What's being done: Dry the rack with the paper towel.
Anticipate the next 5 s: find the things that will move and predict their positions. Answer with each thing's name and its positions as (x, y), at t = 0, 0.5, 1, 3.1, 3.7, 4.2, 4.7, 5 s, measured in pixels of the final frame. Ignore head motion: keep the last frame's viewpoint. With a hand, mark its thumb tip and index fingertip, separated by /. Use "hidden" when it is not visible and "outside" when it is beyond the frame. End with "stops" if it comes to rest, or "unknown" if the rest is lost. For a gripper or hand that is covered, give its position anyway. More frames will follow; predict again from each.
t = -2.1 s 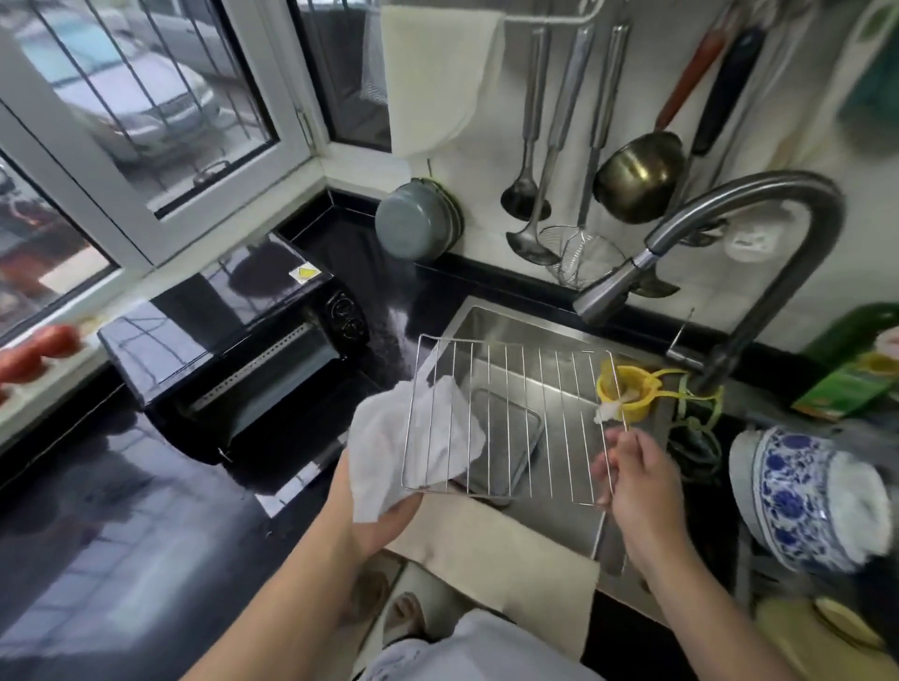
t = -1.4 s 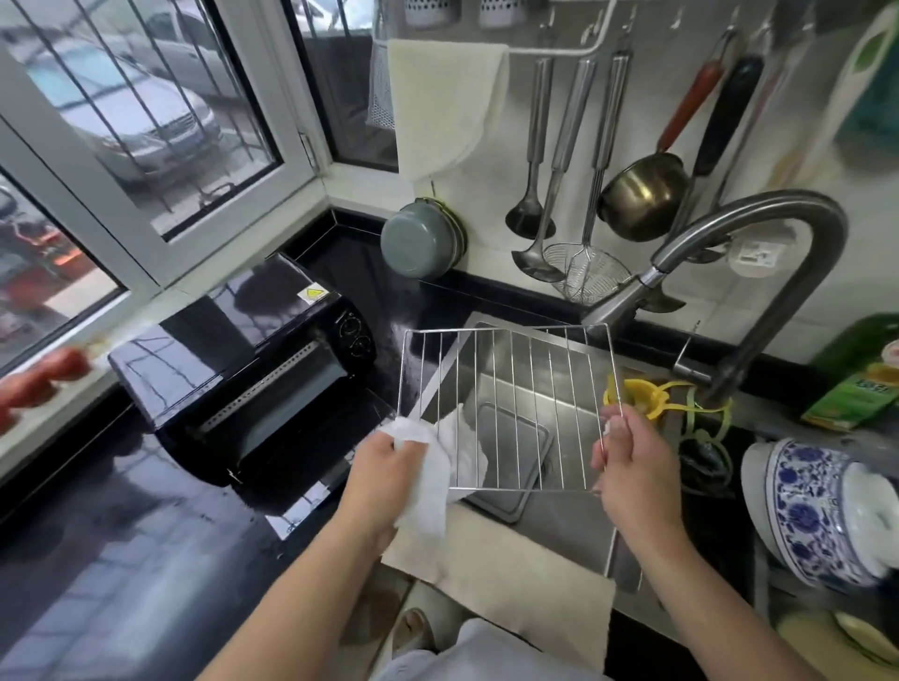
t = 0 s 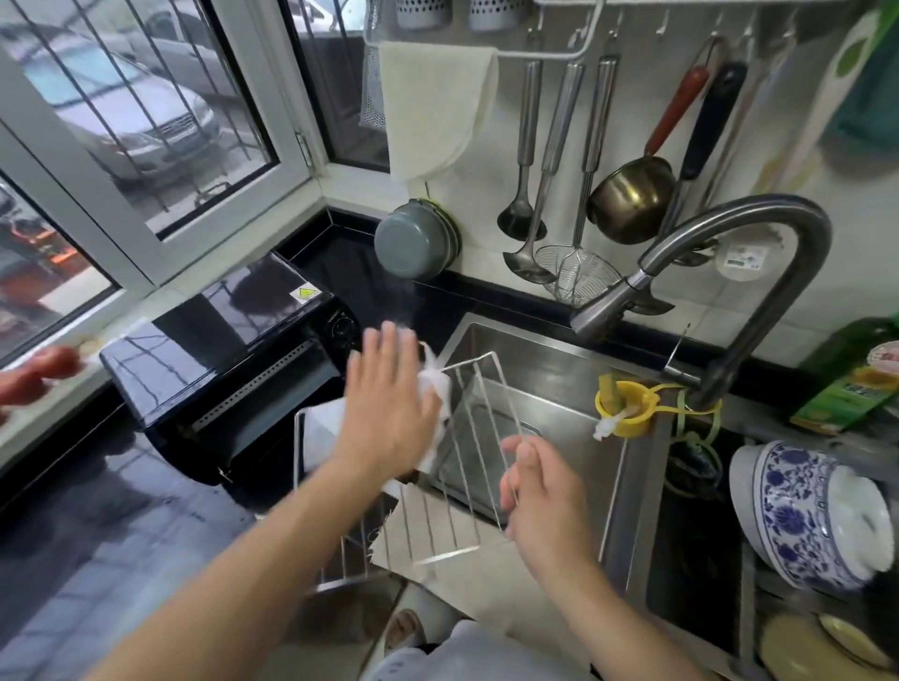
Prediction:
metal wire oven rack: (414, 470) (414, 449) (446, 435) (369, 444) (472, 424) (515, 498) (531, 434) (550, 427)
white paper towel: (368, 421) (473, 375) (460, 412) hidden (420, 437) (493, 475) (462, 471) (527, 454)
left hand: (421, 382)/(396, 343) (529, 434)/(544, 374) (495, 478)/(505, 400) unknown
right hand: (525, 441)/(497, 449) (520, 437)/(500, 440) (487, 431)/(461, 425) (448, 556)/(399, 490) (439, 518)/(439, 446) (526, 406)/(533, 365) (586, 327)/(612, 311) (580, 369)/(593, 369)

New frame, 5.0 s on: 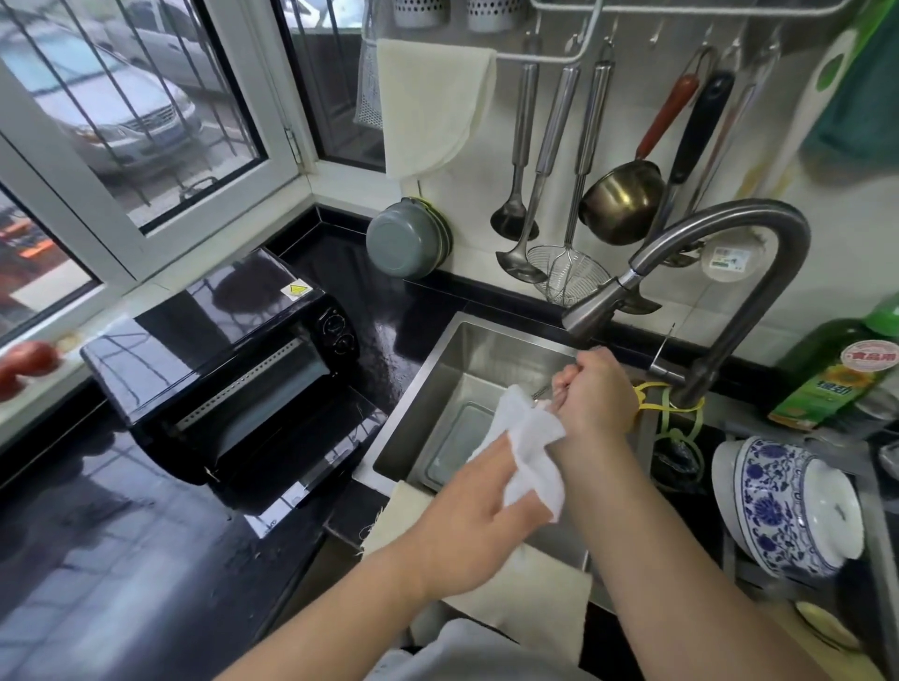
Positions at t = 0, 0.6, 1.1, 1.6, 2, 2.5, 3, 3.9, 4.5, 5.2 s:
metal wire oven rack: (545, 421) (495, 446) (487, 482) (528, 424) (478, 425) (468, 470) (459, 460) (446, 476) (283, 447) (271, 423)
white paper towel: (525, 447) (419, 446) (385, 419) (445, 446) (455, 440) (459, 393) (459, 415) (236, 670) (246, 585) (115, 442)
left hand: (551, 478)/(575, 457) (380, 395)/(415, 402) (335, 376)/(362, 364) (480, 524)/(484, 457) (538, 483)/(519, 412) (474, 411)/(469, 370) (526, 415)/(540, 389) (271, 551)/(284, 552) (222, 523)/(239, 520) (114, 448)/(116, 417)
right hand: (572, 366)/(586, 365) (584, 377)/(523, 395) (566, 404)/(514, 420) (615, 380)/(560, 394) (556, 383)/(498, 409) (551, 427)/(494, 446) (511, 419)/(474, 438) (507, 426)/(471, 467) (361, 426)/(351, 440) (334, 404)/(322, 405)

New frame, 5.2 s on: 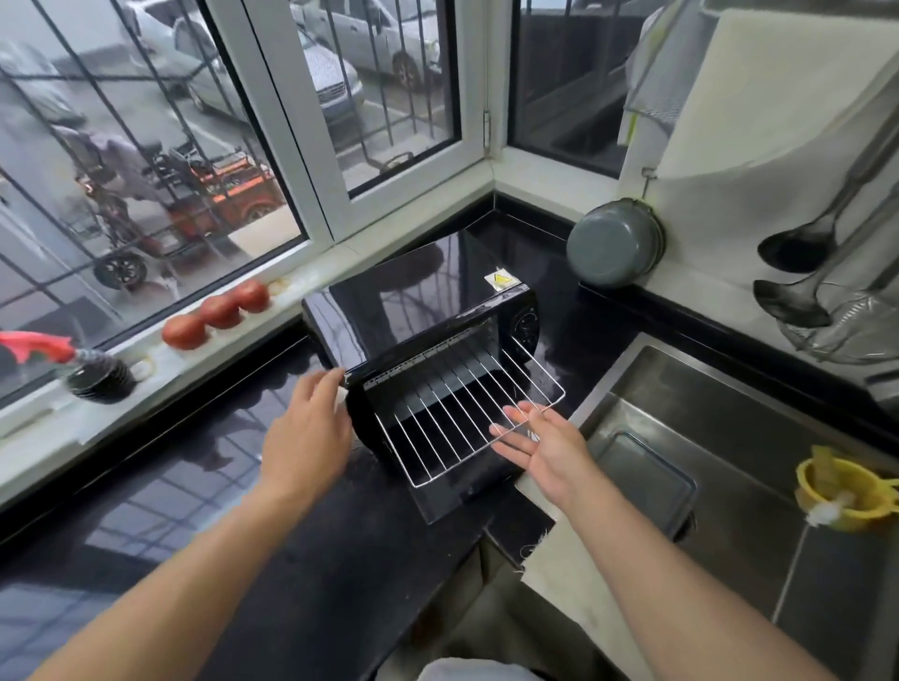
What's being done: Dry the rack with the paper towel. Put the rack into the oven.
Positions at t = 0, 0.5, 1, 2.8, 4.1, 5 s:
metal wire oven rack: (464, 414) (449, 395) (430, 382) hidden hidden hidden
white paper towel: (340, 399) (332, 472) (329, 476) outside outside (828, 491)
grey metal baking tray: (641, 487) (641, 487) (641, 487) (640, 514) (655, 495) (668, 503)
pull-out faucet spray head: (885, 389) (885, 389) (885, 389) (885, 389) (890, 436) (775, 457)
left hand: (340, 405)/(342, 375) (333, 402)/(354, 359) (327, 405)/(353, 358) (628, 463)/(621, 476) (632, 482)/(632, 482) (644, 488)/(655, 479)
right hand: (531, 411)/(516, 408) (495, 382)/(490, 377) (444, 367)/(456, 347) outside outside (794, 426)/(826, 458)

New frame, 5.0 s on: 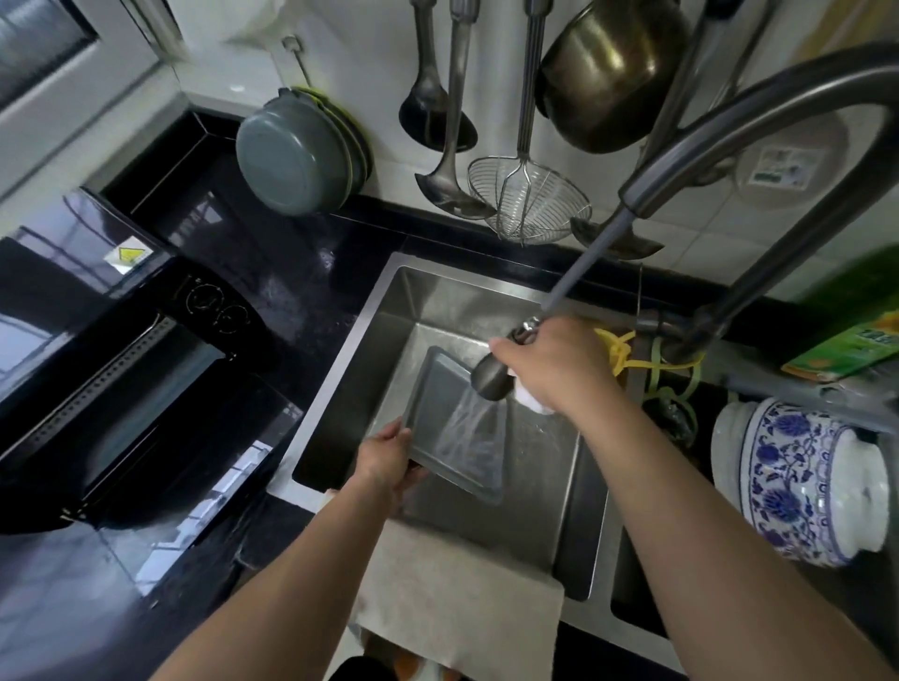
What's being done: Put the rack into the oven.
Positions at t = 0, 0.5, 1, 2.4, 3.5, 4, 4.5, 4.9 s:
white paper towel: (531, 397) (589, 405) (576, 380) (535, 407) (582, 415) (569, 408) (502, 425) (542, 385)
grey metal baking tray: (458, 425) (452, 427) (450, 436) (443, 401) (409, 446) (418, 450) (451, 429) (455, 447)
pull-out faucet spray head: (503, 365) (576, 374) (568, 344) (513, 380) (556, 389) (550, 378) (490, 391) (533, 334)
left hand: (410, 434)/(415, 421) (443, 438)/(429, 431) (404, 384)/(405, 413) (395, 391)/(400, 395) (350, 397)/(359, 409) (362, 401)/(367, 416) (411, 402)/(414, 417) (403, 417)/(403, 435)
right hand: (493, 337)/(526, 361) (564, 348)/(589, 370) (547, 319)/(574, 346) (485, 360)/(521, 371) (531, 397)/(533, 356) (518, 390)/(522, 346) (449, 406)/(475, 378) (498, 347)/(525, 312)

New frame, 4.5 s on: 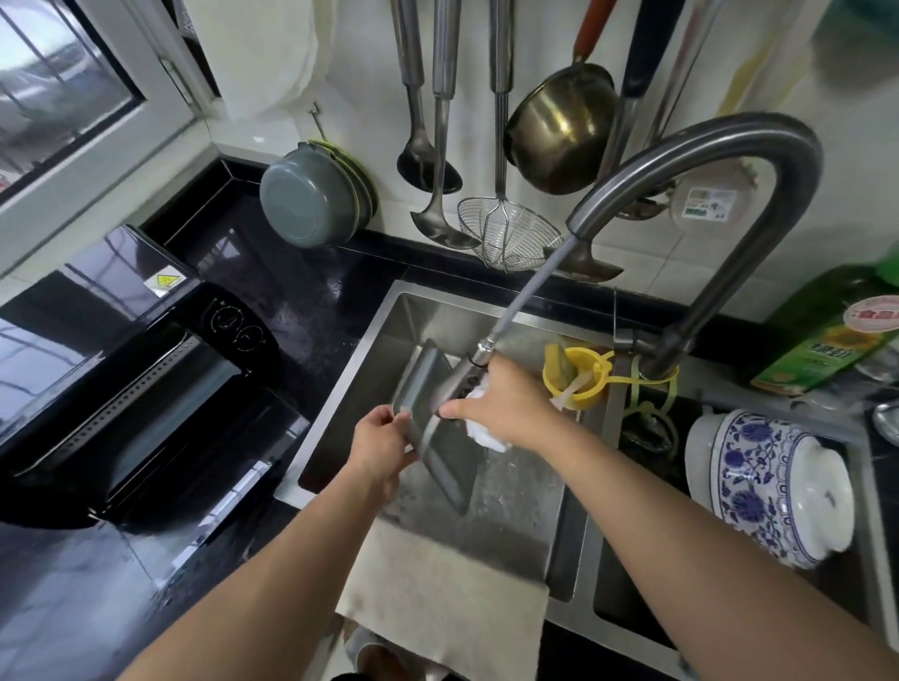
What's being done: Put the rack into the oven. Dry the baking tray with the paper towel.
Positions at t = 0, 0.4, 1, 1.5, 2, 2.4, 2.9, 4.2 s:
white paper towel: (486, 428) (525, 396) (511, 397) (614, 389) (603, 447) (592, 498) (580, 571) (593, 551)
grey metal baking tray: (438, 428) (442, 443) (461, 448) (458, 464) (425, 408) (426, 409) (464, 504) (364, 471)
pull-out faucet spray head: (461, 382) (501, 340) (480, 369) (552, 350) (530, 302) stops
left hand: (406, 412)/(409, 424) (399, 425)/(398, 439) (417, 479)/(428, 473) (399, 434)/(419, 432) (401, 355)/(389, 375) (373, 373)/(376, 396) (388, 482)/(397, 462) (320, 504)/(336, 477)
right hand: (438, 411)/(462, 387) (485, 361)/(510, 330) (468, 354)/(502, 374) (566, 366)/(546, 344) (635, 344)/(626, 312) (575, 450)/(569, 459) (536, 518)/(535, 554) (608, 480)/(633, 526)

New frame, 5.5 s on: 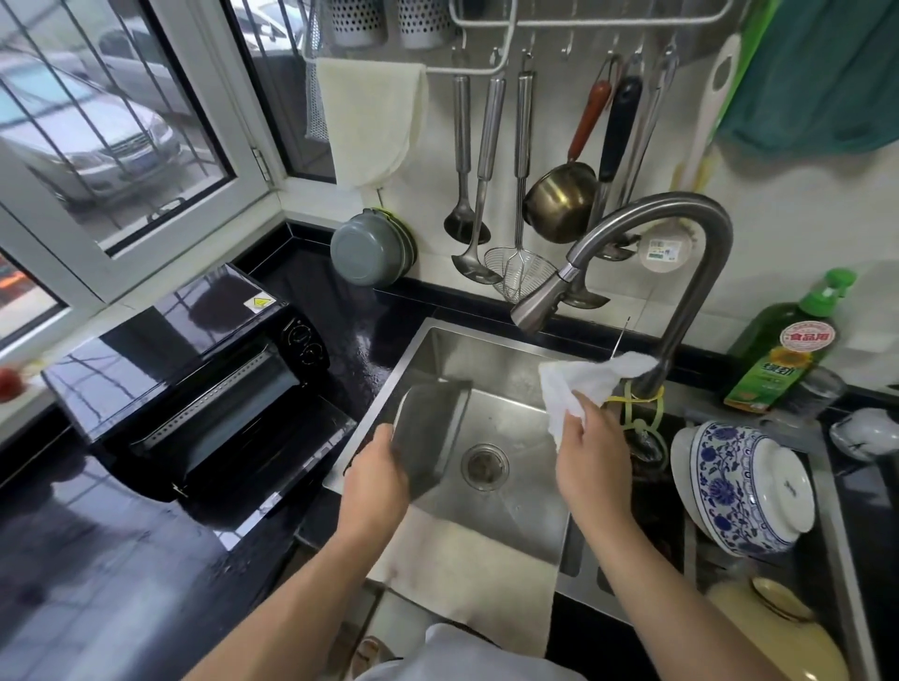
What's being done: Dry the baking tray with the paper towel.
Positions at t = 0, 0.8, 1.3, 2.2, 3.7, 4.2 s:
white paper towel: (587, 386) (581, 439) (455, 441) (478, 425) (532, 422) (529, 431)
grey metal baking tray: (426, 438) (410, 421) (434, 431) (445, 442) (414, 423) (461, 469)
left hand: (384, 460)/(397, 454) (365, 422)/(375, 406) (372, 428)/(402, 418) (379, 429)/(410, 419) (318, 411)/(371, 404) (375, 448)/(389, 422)
right hand: (576, 409)/(574, 393) (602, 412)/(578, 417) (444, 466)/(461, 419) (467, 451)/(503, 409) (551, 421)/(537, 417) (530, 386)/(517, 391)

